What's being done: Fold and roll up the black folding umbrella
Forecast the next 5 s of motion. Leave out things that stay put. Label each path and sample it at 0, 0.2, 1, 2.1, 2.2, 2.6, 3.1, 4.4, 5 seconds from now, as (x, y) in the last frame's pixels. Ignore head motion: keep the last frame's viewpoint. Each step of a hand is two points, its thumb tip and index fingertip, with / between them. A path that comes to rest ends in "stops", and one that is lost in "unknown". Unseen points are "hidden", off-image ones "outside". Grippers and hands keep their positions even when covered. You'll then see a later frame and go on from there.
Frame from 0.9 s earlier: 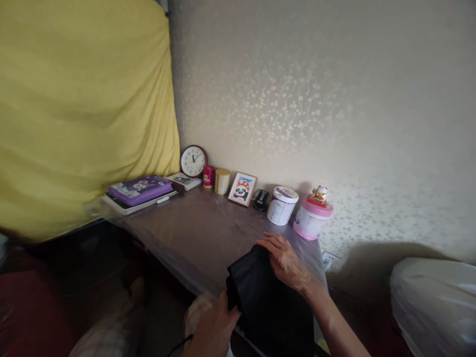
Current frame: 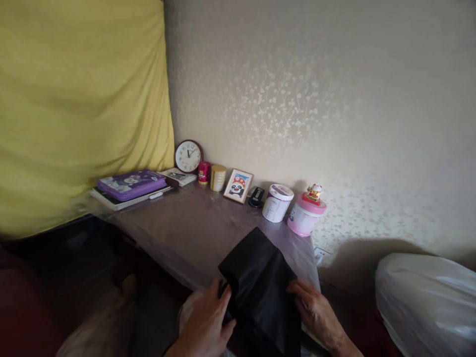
right hand: (298, 295)/(286, 295) (292, 287)/(282, 287) (255, 274)/(247, 262) (259, 239)/(259, 243) (261, 234)/(259, 239) (243, 260)/(239, 260) (257, 241)/(257, 249) (292, 276)/(283, 270) (246, 251)/(240, 250)

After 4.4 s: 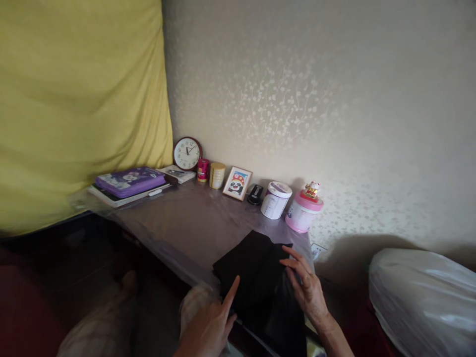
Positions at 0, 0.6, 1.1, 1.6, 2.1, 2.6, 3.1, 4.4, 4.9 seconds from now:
right hand: (289, 269)/(281, 264) (245, 246)/(239, 245) (244, 247)/(239, 247) (249, 268)/(243, 266) (251, 257)/(245, 248) (256, 237)/(255, 243) (269, 247)/(265, 244) (265, 248)/(259, 244) (242, 243)/(238, 242)

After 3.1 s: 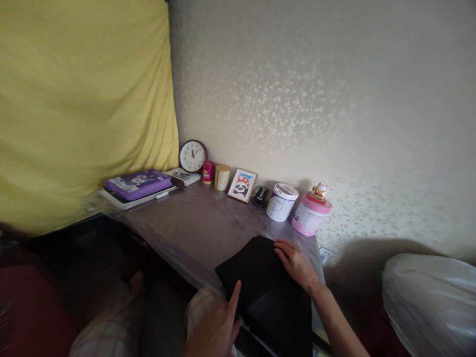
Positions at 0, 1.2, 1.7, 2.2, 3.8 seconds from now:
right hand: (276, 251)/(271, 248) (271, 252)/(265, 248) (248, 246)/(243, 245) (246, 248)/(241, 248) (256, 246)/(254, 252)

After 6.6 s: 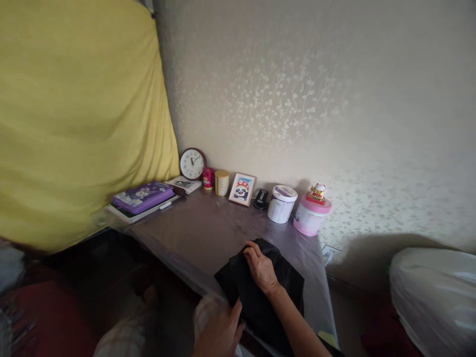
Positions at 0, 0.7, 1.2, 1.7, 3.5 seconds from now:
left hand: (239, 323)/(243, 297) (237, 323)/(248, 293) (240, 322)/(244, 292) (239, 323)/(243, 292) (243, 315)/(241, 285)
right hand: (247, 254)/(243, 253) (245, 255)/(242, 255) (262, 276)/(256, 268) (259, 255)/(254, 251) (266, 257)/(259, 254)

